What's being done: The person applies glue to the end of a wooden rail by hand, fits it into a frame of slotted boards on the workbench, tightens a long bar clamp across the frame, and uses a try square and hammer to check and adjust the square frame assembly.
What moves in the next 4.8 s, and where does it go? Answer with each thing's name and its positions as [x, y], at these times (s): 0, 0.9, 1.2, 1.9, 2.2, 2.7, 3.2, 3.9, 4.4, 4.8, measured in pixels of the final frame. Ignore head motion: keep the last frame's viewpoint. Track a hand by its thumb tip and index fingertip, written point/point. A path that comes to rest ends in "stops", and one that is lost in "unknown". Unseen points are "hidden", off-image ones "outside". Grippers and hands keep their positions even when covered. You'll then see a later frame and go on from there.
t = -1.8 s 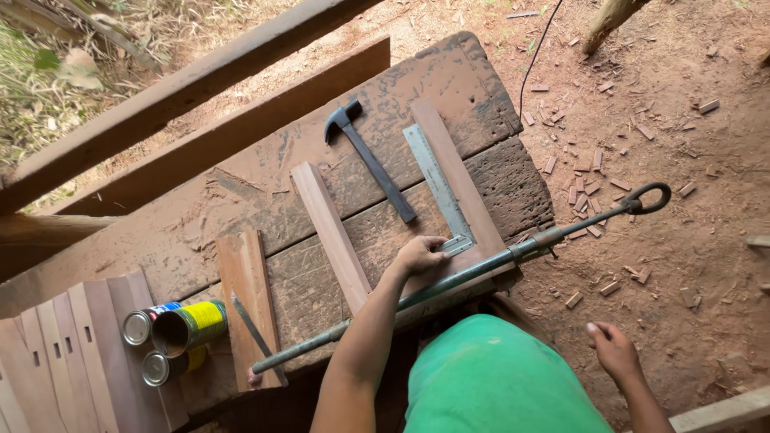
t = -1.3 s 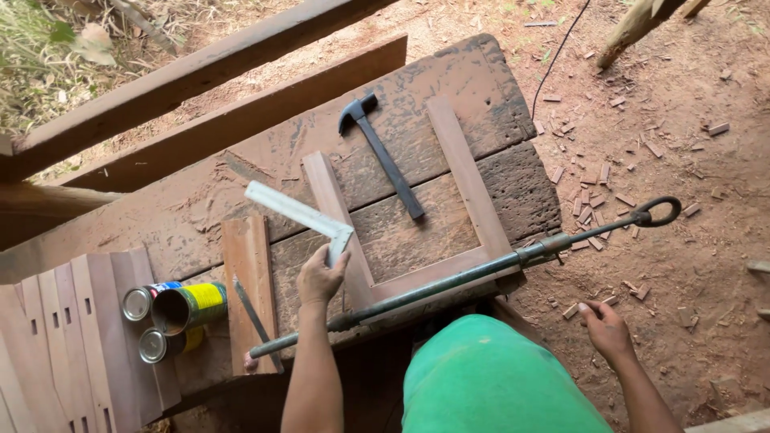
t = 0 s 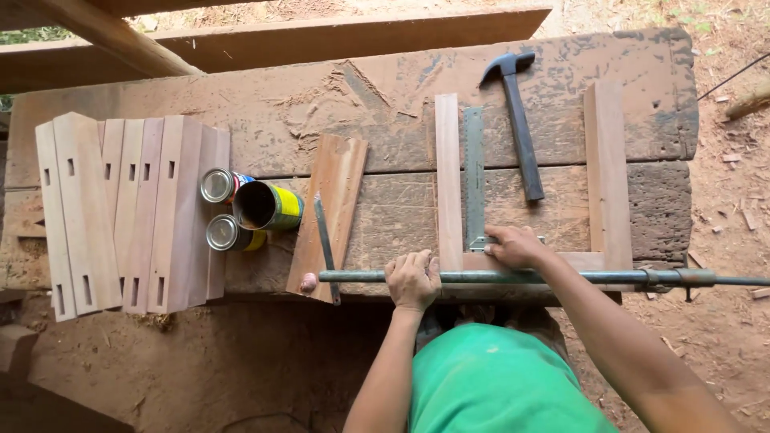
long metal bar clamp: [547, 277] [546, 275] [545, 276] [540, 273] [531, 272] [519, 264] [520, 268] [522, 274] stops
left hand: [438, 259]/[431, 251] [432, 259]/[427, 252] [430, 260]/[426, 252] [426, 260]/[422, 254] [427, 257]/[420, 251] [553, 269]/[557, 232] [564, 279]/[561, 240] [566, 277]/[553, 243] [523, 276]/[511, 270] [524, 277]/[508, 271]
right hand: [488, 250]/[482, 234] [482, 248]/[473, 231] [481, 249]/[473, 231] [493, 229]/[489, 215] [705, 222]/[706, 219] outside outside outside outside outside

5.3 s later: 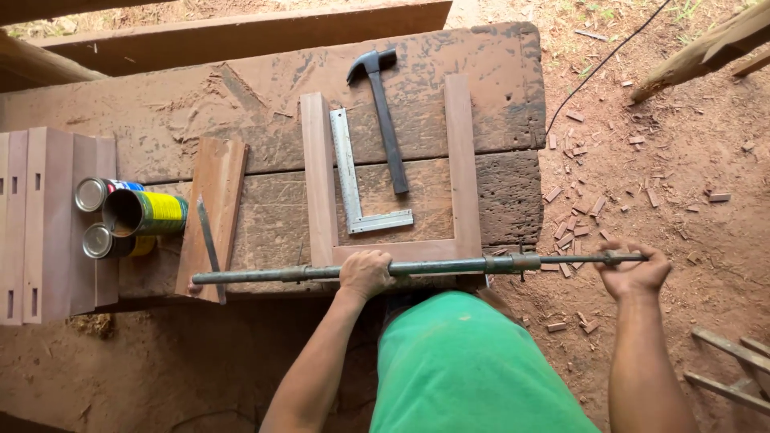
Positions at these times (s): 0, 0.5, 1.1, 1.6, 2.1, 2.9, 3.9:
long metal bar clamp: [419, 267] [420, 267] [437, 265] [429, 266] [427, 262] [430, 262] [437, 261]
left hand: [395, 273]/[382, 266] [404, 273]/[380, 266] [403, 266]/[387, 264] [401, 266]/[386, 264] [403, 263]/[385, 262] [403, 263]/[386, 262] [427, 273]/[410, 260]
right hand: [643, 244]/[641, 244] [631, 254]/[629, 246] [669, 238]/[649, 237] [669, 239]/[645, 237] [658, 240]/[647, 233] [667, 228]/[648, 233] [700, 252]/[673, 232]

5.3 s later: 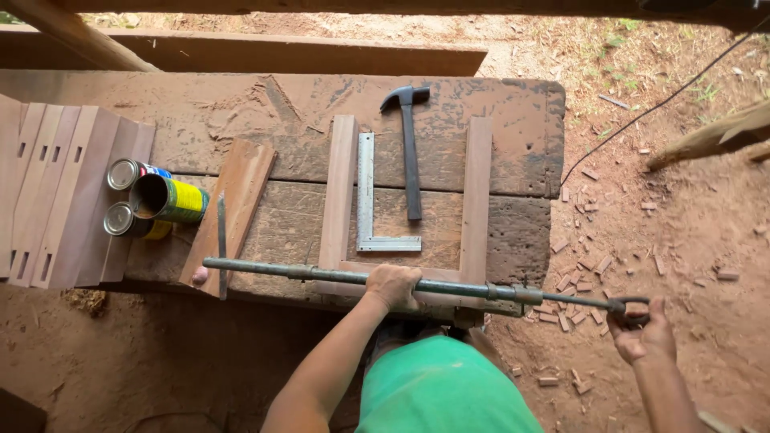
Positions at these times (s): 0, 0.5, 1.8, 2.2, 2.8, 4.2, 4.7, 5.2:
metal try square: [366, 198] [366, 198] [356, 183] [352, 193] [352, 194] [419, 168] [429, 176] [426, 180]
long metal bar clamp: [426, 285] [419, 281] [410, 275] [403, 281] [408, 277] [389, 258] stops
left hand: [420, 299]/[407, 283] [421, 292]/[406, 274] [394, 261]/[399, 247] [348, 289]/[335, 261] [342, 281]/[329, 258] [423, 233]/[417, 229] stops
right hand: [664, 295]/[644, 303] [633, 317]/[604, 318] [375, 234]/[383, 231] [374, 235]/[373, 228] [367, 231]/[371, 228] [519, 302]/[528, 294] [520, 333]/[533, 322] [520, 342]/[531, 329]

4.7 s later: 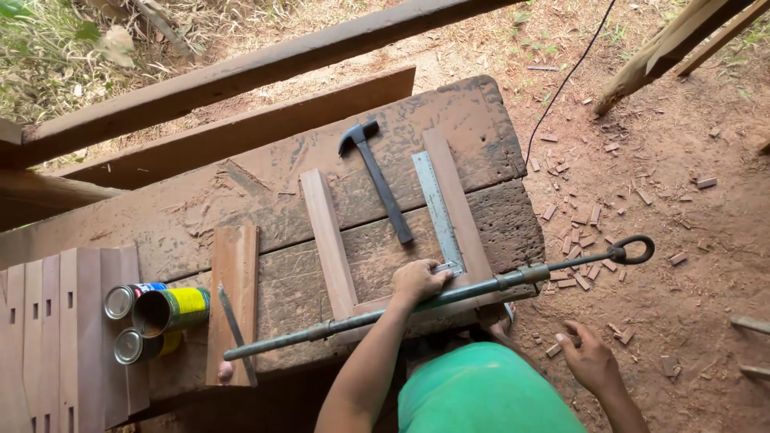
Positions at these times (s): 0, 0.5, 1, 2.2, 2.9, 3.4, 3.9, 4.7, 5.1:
metal try square: [439, 218] [437, 222] [436, 233] [399, 222] stops
black claw hammer: [379, 182] [379, 182] [379, 182] [392, 183] [394, 199] [464, 304] [432, 201] [499, 331] [495, 325]
long metal bar clamp: [439, 300] [439, 300] [439, 300] [431, 316] [425, 324] [412, 326] [446, 319] [476, 335] [475, 337]
left hand: [448, 273]/[437, 272] [446, 276]/[435, 273] [440, 281]/[429, 277] [429, 328]/[412, 304] [432, 341]/[421, 318] [417, 327]/[418, 317] [421, 332]/[415, 319] [429, 342]/[422, 327] [429, 342]/[422, 327]
right hand: [562, 339]/[568, 325] [564, 348]/[567, 332] [554, 346]/[556, 330] [410, 221]/[422, 210] [438, 226]/[445, 230] [499, 342]/[507, 331] [443, 226]/[448, 209] [522, 316]/[502, 300] [518, 315]/[499, 293]

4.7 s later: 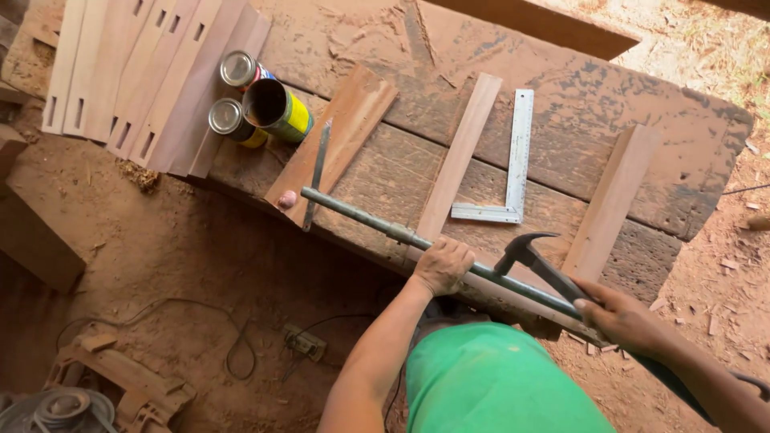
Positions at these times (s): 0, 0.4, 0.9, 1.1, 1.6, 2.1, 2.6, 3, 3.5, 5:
metal try square: [519, 162] [519, 162] [519, 162] [519, 162] [519, 162] [519, 162] [519, 162] [519, 162] [519, 162] [488, 167]
black claw hammer: [584, 306] [585, 298] [575, 301] [574, 217] [545, 168] stops
long metal bar clamp: [529, 292] [526, 293] [517, 288] [505, 276] [493, 262] [447, 247] [462, 264] [480, 273] [497, 270] [468, 272]
left hand: [461, 270]/[466, 254] [461, 270]/[465, 255] [454, 267]/[459, 253] [447, 265]/[454, 250] [469, 267]/[467, 246] [488, 271]/[483, 254] [499, 286]/[493, 272] [494, 287]/[491, 276] [476, 277]/[470, 256] [378, 227]/[362, 200]
right hand: [574, 301]/[560, 277] [571, 298]/[561, 270] [563, 296]/[556, 278] [550, 218]/[564, 201] [666, 241]/[677, 228] [740, 343]/[727, 346] [723, 339]/[708, 352] [731, 345]/[712, 354] [703, 352]/[699, 355] [482, 202]/[492, 199]

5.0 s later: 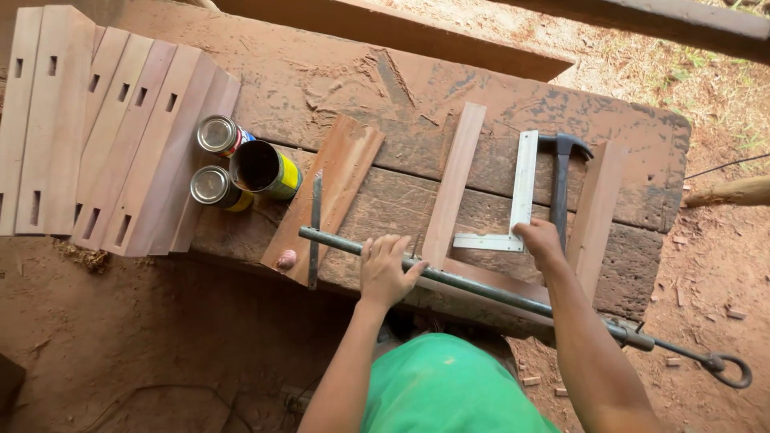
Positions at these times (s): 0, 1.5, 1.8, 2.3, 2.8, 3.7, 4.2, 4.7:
metal try square: [523, 195] [479, 203] [481, 203] [500, 189] [697, 166] [650, 211] [643, 214] [645, 208]
long metal bar clamp: [517, 301] [520, 307] [520, 305] [531, 288] stops
left hand: [429, 266]/[409, 239] [428, 298]/[425, 256] [427, 298]/[423, 257] [440, 299]/[418, 248] [577, 249]/[546, 242] [577, 248]/[556, 243] [576, 248]/[553, 244] [580, 241]/[560, 230]
right hand: [513, 228]/[520, 224] [462, 262]/[478, 220] [461, 263]/[477, 221] [467, 250]/[487, 210] [596, 233]/[582, 226] [651, 363]/[665, 353] [648, 370]/[661, 360] [646, 359]/[662, 347]

